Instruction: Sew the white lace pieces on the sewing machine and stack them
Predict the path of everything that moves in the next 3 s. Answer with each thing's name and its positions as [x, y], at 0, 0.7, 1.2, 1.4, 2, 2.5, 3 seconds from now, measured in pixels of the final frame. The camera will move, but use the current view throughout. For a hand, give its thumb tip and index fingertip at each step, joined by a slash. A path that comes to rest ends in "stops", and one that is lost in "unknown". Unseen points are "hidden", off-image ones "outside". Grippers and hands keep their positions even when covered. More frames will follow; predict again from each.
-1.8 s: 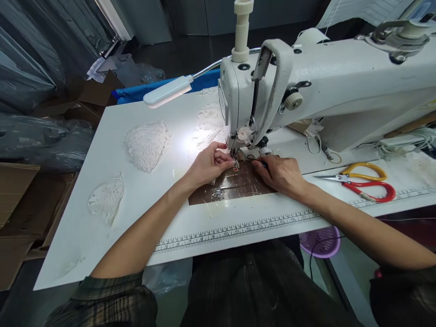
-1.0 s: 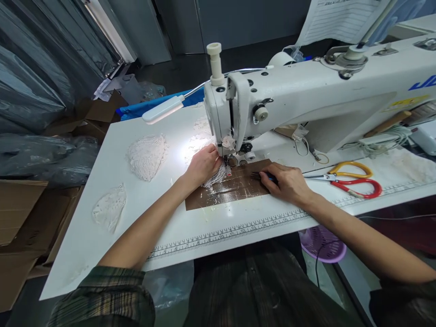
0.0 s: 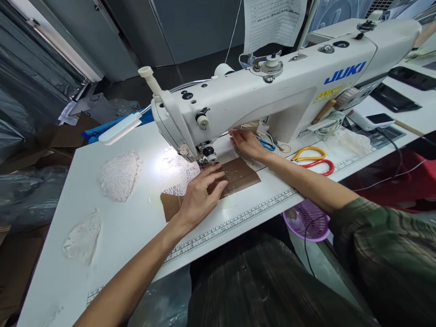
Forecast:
left hand: [227, 186]/[229, 183] [212, 210]/[219, 203] [186, 216]/[197, 208] [179, 223]/[191, 216] [246, 276]/[263, 272] [237, 208]/[246, 200] [249, 214]/[262, 207]
right hand: [230, 132]/[227, 141] [236, 150]/[223, 170] [221, 182]/[220, 182] [229, 162]/[229, 164] [232, 149]/[226, 162] [244, 160]/[227, 179] [285, 212]/[254, 240]

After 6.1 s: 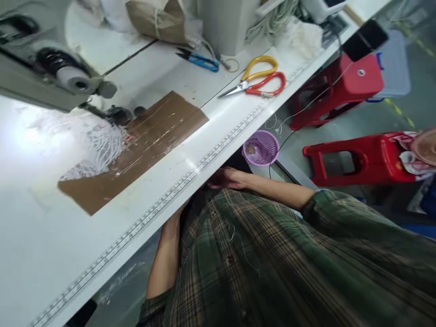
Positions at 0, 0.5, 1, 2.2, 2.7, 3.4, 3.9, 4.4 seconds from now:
white lace piece: [92, 150] [92, 150] [92, 150] [88, 134] [90, 134] [89, 131] [83, 128] [80, 124]
left hand: [206, 183]/[209, 176] [218, 180]/[229, 172] [217, 208]/[221, 193] [97, 148]/[111, 150] [106, 144]/[112, 142] [111, 144]/[120, 144] [111, 144]/[118, 145] [111, 145]/[121, 147]

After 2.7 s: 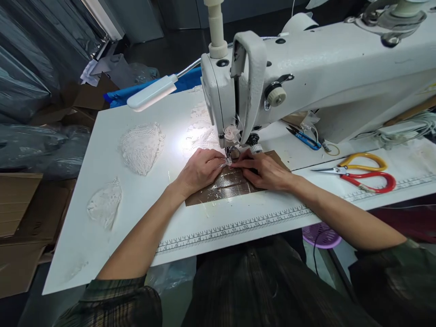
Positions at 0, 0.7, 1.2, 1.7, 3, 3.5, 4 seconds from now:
white lace piece: [215, 154] [215, 152] [214, 150] [214, 148] [205, 144] [204, 139] [202, 123]
left hand: [224, 166]/[225, 165] [224, 167]/[226, 167] [225, 167]/[226, 168] [224, 167]/[227, 170] [225, 174]/[227, 161] [221, 163]/[225, 156] [213, 146]/[220, 147]
right hand: [243, 172]/[229, 170] [242, 173]/[229, 171] [244, 167]/[229, 165] [244, 169]/[229, 167] [246, 146]/[247, 159] [258, 169]/[249, 158] [258, 177]/[245, 168]

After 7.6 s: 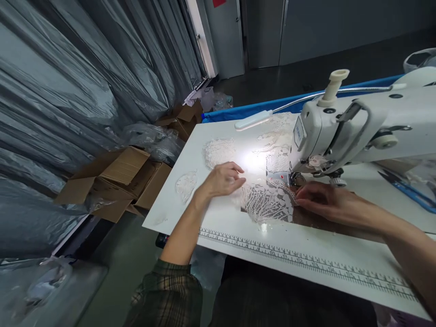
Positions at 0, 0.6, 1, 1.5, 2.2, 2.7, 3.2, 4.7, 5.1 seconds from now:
thin white lace piece: [233, 191] [234, 178] stops
left hand: [244, 180]/[241, 184] [286, 223]/[285, 200] [282, 194]/[286, 186] [291, 201]/[292, 193] [287, 198]/[287, 200] [287, 202]/[289, 204] [288, 203]/[293, 203] [287, 201]/[293, 194] [289, 197]/[294, 193]

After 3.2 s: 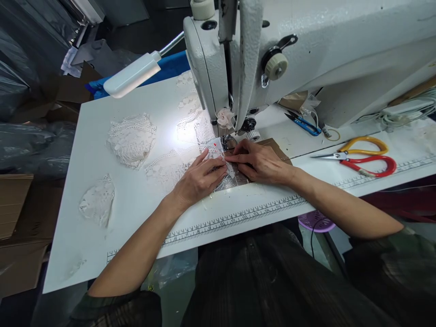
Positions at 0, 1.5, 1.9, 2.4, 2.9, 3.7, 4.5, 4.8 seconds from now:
white lace piece: [222, 170] [224, 172] [225, 171] [221, 169] [220, 167] [220, 164] [219, 151] [217, 147]
left hand: [224, 175]/[228, 172] [224, 172]/[227, 163] [224, 168]/[227, 161] [221, 163]/[225, 155] [220, 162]/[226, 155] [220, 161]/[225, 154] [220, 155]/[224, 147] [221, 152]/[222, 145]
right hand: [238, 165]/[224, 161] [241, 174]/[227, 174] [238, 173]/[227, 172] [237, 170]/[226, 166] [235, 169]/[224, 166] [234, 167]/[223, 165] [234, 162]/[222, 157] [241, 153]/[231, 151]

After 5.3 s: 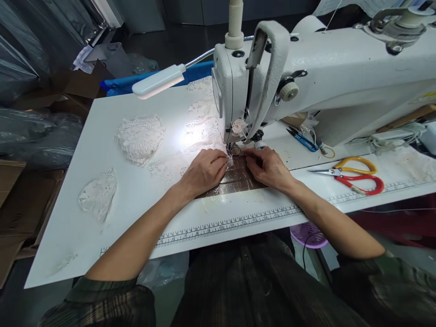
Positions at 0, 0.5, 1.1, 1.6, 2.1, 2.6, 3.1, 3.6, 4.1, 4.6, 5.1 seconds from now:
blue thread snips: [303, 141] [303, 141] [303, 141] [293, 132] [301, 130] [246, 160] [230, 155] [230, 152] [229, 155] [264, 148] [261, 147]
white lace piece: [219, 152] [218, 151] [218, 151] [211, 152] [209, 153] [212, 155] [211, 152] [210, 153] [212, 155] [219, 165] [219, 166]
left hand: [225, 164]/[227, 164] [227, 166]/[229, 166] [224, 167]/[226, 168] [222, 166]/[234, 168] [230, 158]/[224, 146] [229, 161]/[226, 147] [223, 158]/[222, 145] [225, 158]/[222, 144] [228, 162]/[223, 145] [223, 153]/[225, 155] [224, 155]/[223, 159]
right hand: [248, 159]/[243, 160] [247, 162]/[238, 159] [251, 159]/[238, 155] [294, 140]/[291, 140] [304, 137]/[302, 140] [251, 164]/[252, 165] [231, 156]/[238, 155] [229, 155]/[237, 156] [229, 160]/[234, 158] [262, 151]/[258, 150] [260, 152]/[252, 150]

